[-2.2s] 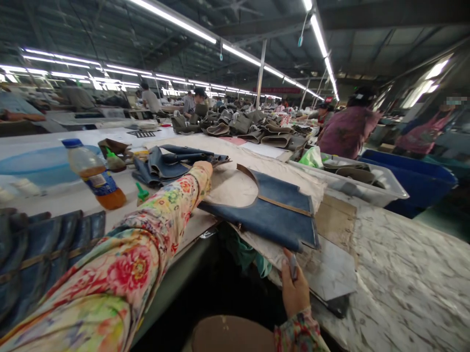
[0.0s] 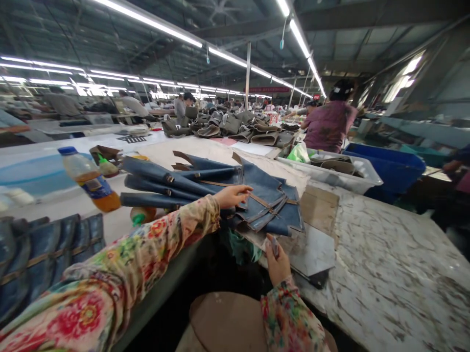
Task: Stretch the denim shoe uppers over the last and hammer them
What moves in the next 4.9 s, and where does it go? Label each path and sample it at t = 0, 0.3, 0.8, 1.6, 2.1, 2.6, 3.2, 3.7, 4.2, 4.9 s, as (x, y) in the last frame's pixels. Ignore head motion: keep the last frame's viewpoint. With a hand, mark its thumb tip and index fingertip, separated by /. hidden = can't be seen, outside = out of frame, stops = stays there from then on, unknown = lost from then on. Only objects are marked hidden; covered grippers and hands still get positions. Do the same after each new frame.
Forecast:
small gray metal hand tool: (275, 247) (275, 247) (278, 247) (278, 246) (279, 246) (277, 247) (276, 246) (283, 245) (264, 222) (242, 192)
glue bottle with green nozzle: (142, 214) (142, 214) (142, 214) (136, 235) (119, 218) stops
stack of denim shoe uppers: (187, 184) (190, 192) (193, 190) (200, 190) stops
denim shoe upper with tan stripe: hidden hidden hidden hidden hidden (198, 179) (200, 163) (210, 186) stops
left hand: (245, 196)/(248, 192) (222, 181)/(226, 174) (215, 200)/(208, 190) (126, 241)/(148, 222) (122, 208)/(114, 209) (188, 198)/(190, 184) (223, 149)/(218, 150) (230, 178)/(227, 179) (224, 167)/(222, 167) (231, 171)/(227, 169)
right hand: (268, 244)/(268, 237) (268, 243)/(267, 237) (268, 244)/(269, 237) (268, 246)/(270, 239) (268, 245)/(270, 238) (268, 244)/(268, 237) (269, 243)/(268, 236) (273, 242)/(273, 229) unknown

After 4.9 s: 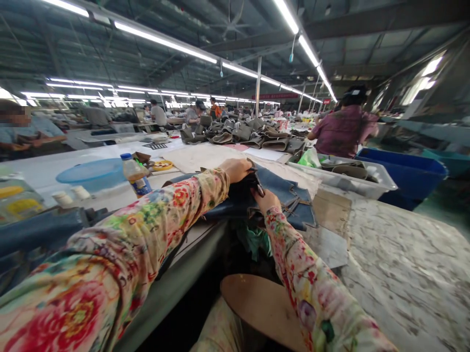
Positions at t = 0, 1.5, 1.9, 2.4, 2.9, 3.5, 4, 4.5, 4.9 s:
small gray metal hand tool: (260, 191) (319, 215) (332, 244) (385, 240) (391, 203) (310, 244) outside outside outside
denim shoe upper with tan stripe: (236, 187) (258, 162) (285, 205) (277, 181) (256, 224) (267, 288) (290, 349) (292, 333) (290, 330)
left hand: (253, 172)/(249, 171) (284, 16)/(260, 53) (373, 72)/(321, 97) (257, 100)/(239, 114) (172, 224)/(174, 218) (208, 281)/(207, 277) (230, 285)/(235, 273) outside/(330, 330) outside/(330, 336)
right hand: (253, 189)/(258, 197) (305, 209)/(289, 208) (314, 242)/(307, 234) (369, 222)/(367, 223) (344, 216)/(353, 208) (308, 253)/(320, 252) outside/(364, 351) outside outside

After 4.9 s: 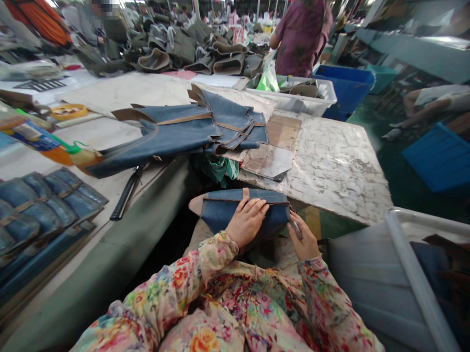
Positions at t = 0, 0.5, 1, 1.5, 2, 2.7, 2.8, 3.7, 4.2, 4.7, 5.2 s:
small gray metal hand tool: (297, 230) (296, 231) (306, 225) (306, 211) (296, 212) (284, 207) (280, 207) (256, 208) (253, 208) (251, 207) (249, 203)
left hand: (263, 217)/(270, 207) (275, 215)/(279, 207) (282, 212)/(284, 205) (280, 213)/(287, 205) (282, 212)/(286, 208) (275, 213)/(280, 207) (271, 212)/(275, 204) (239, 223)/(244, 209) (242, 211)/(243, 205) (243, 214)/(246, 210) (243, 214)/(247, 208)
right hand: (290, 227)/(288, 215) (290, 229)/(287, 215) (299, 222)/(296, 209) (302, 214)/(301, 201) (297, 216)/(293, 205) (286, 213)/(281, 204) (282, 213)/(277, 204) (258, 211)/(252, 205) (257, 209)/(250, 205) (254, 208)/(249, 206) (254, 208)/(249, 202)

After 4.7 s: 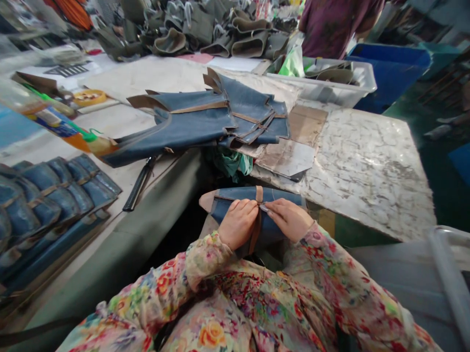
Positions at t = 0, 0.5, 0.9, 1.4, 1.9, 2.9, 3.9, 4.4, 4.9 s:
small gray metal hand tool: (266, 209) (264, 205) (273, 213) (264, 209) (267, 208) (245, 204) (248, 203) (262, 211) (266, 212)
black-handled hammer: (141, 181) (141, 181) (141, 181) (141, 181) (141, 181) (141, 181) (141, 181) (149, 171) (156, 224)
left hand: (256, 217)/(260, 212) (257, 216)/(260, 209) (255, 216)/(262, 208) (253, 219)/(260, 212) (256, 218)/(263, 207) (236, 215)/(241, 203) (210, 207)/(213, 199) (157, 179)/(151, 179) (156, 251)/(163, 234)
right hand: (269, 212)/(263, 207) (269, 211)/(264, 203) (277, 217)/(270, 210) (266, 213)/(261, 209) (270, 215)/(265, 205) (251, 210)/(242, 204) (255, 209)/(243, 205) (268, 220)/(259, 210) (272, 221)/(263, 209)

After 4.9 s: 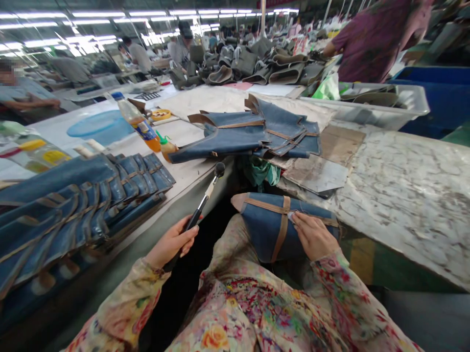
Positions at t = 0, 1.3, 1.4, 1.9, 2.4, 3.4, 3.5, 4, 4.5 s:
small gray metal hand tool: (292, 217) (302, 228) (302, 227) (305, 231) (307, 234) (308, 234) (306, 235) (307, 234) (317, 231)
black-handled hammer: (201, 208) (261, 225) (260, 220) (279, 230) (295, 226) (279, 222) (264, 225) (231, 212) (182, 180)
left hand: (201, 227)/(203, 218) (249, 237)/(247, 244) (248, 236)/(247, 242) (266, 243)/(262, 248) (278, 239)/(273, 245) (265, 238)/(259, 243) (251, 238)/(245, 246) (224, 226)/(224, 227) (176, 194)/(178, 183)
right hand: (297, 226)/(289, 214) (308, 240)/(299, 225) (308, 240)/(300, 225) (312, 245)/(303, 229) (315, 248)/(307, 232) (314, 248)/(306, 231) (313, 248)/(306, 231) (312, 249)/(308, 230) (315, 240)/(320, 219)

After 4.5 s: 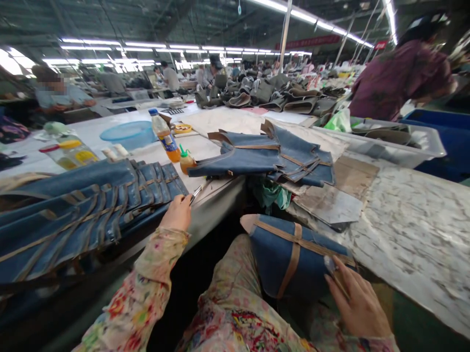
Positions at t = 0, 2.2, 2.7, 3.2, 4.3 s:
small gray metal hand tool: (333, 270) hidden (442, 270) hidden (284, 165)
denim shoe upper with tan stripe: (248, 148) (248, 148) (248, 144) (251, 143) outside
left hand: (188, 207)/(191, 196) (256, 172)/(258, 163) (254, 145)/(249, 149) (256, 141)/(252, 146) outside

